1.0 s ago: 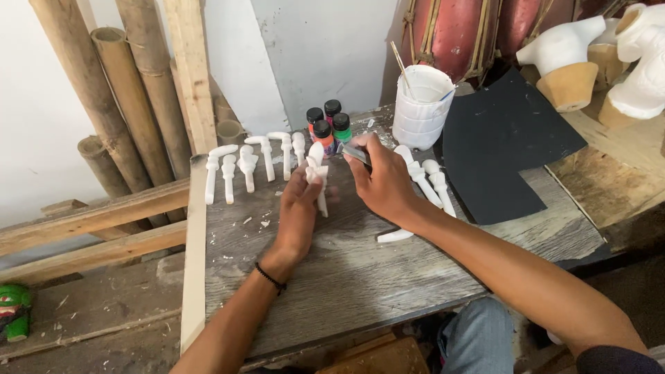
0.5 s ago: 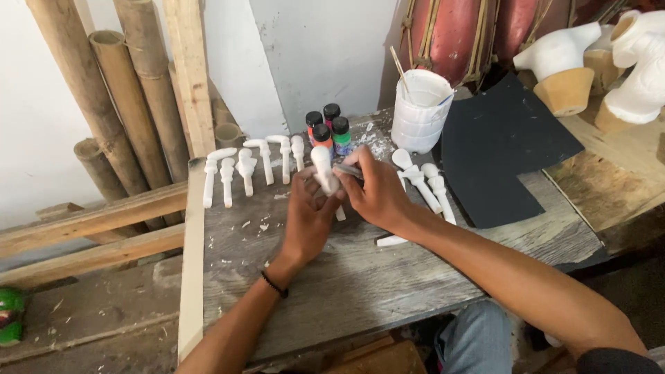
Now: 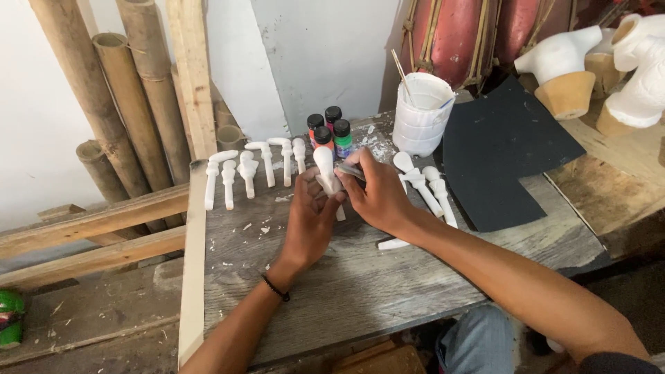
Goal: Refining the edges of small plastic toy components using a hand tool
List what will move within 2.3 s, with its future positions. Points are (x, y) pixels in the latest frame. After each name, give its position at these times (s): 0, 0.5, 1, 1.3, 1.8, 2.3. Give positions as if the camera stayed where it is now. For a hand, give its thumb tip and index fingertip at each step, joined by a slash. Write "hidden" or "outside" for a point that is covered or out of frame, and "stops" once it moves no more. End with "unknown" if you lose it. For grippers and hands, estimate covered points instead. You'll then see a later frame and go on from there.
right hand: (339, 169)/(350, 168) (340, 175)/(344, 177) stops

